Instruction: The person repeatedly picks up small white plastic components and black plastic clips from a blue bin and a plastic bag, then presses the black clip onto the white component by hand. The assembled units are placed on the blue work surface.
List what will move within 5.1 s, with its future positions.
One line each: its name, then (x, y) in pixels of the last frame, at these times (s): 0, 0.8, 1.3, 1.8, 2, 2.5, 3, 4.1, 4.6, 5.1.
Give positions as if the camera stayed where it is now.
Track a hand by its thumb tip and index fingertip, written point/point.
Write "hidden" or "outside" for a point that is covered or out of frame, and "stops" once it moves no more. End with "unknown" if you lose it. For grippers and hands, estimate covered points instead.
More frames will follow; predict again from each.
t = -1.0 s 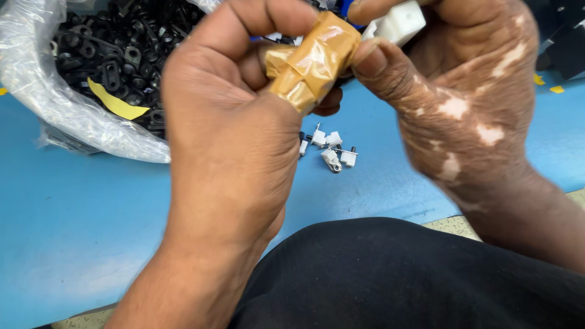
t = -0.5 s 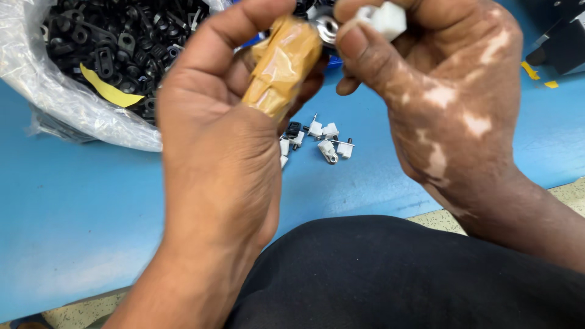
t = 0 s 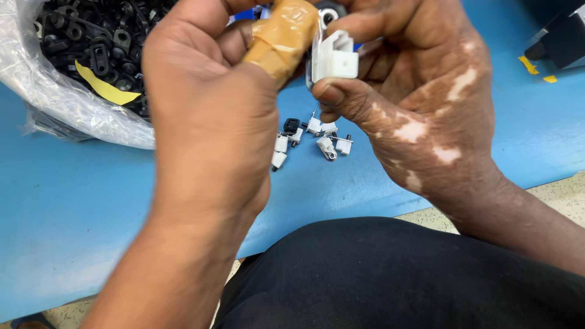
white plastic switch with metal tab: (335, 58) (374, 122) hidden hidden hidden hidden hidden hidden hidden hidden
white plastic switch with metal tab: (314, 125) (314, 125) (328, 117) (350, 75) (357, 69) (350, 60) (331, 74) (419, 30) outside (354, 8)
black oval clip: (292, 125) hidden hidden (303, 107) (302, 109) (303, 108) (303, 87) hidden (356, 17) (359, 7)
left hand: outside (285, 135)/(296, 107) (282, 121)/(279, 101) (275, 143)/(287, 90) (283, 114)/(289, 93) (281, 104)/(296, 90) (285, 87)/(310, 87) (339, 66)/(331, 38) (314, 29)/outside unknown
right hand: (325, 80)/(347, 32) (383, 138)/(364, 97) (324, 128)/(317, 111) (353, 70)/(341, 64) (356, 65)/(345, 61) (354, 46)/(332, 45) (341, 90)/(337, 56) (368, 72)/(414, 8) (373, 26)/(384, 13) (348, 43)/(351, 25)

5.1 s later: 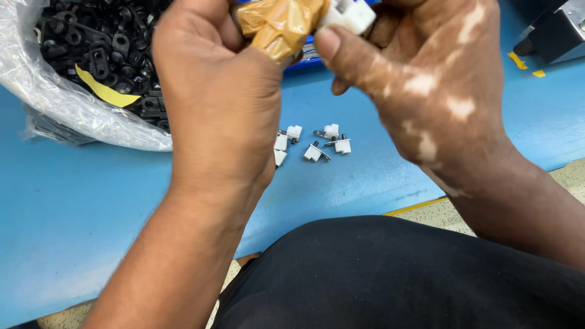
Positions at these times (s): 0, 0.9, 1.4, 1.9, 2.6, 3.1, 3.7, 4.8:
white plastic switch with metal tab: (349, 16) (356, 42) hidden hidden hidden hidden hidden hidden
black oval clip: (354, 15) outside hidden hidden hidden hidden hidden hidden
white plastic switch with metal tab: (331, 131) (331, 131) (331, 131) (335, 136) (312, 121) (323, 71) (335, 71) (393, 26)
black oval clip: hidden hidden hidden (209, 87) (292, 103) (290, 93) (300, 78) (357, 94)
right hand: (344, 48)/(346, 30) (327, 82)/(363, 19) (399, 34)/(406, 2) (332, 147)/(334, 133) (321, 106)/(316, 97) (325, 88)/(336, 45) (336, 81)/(336, 43) (389, 64)/(403, 21)

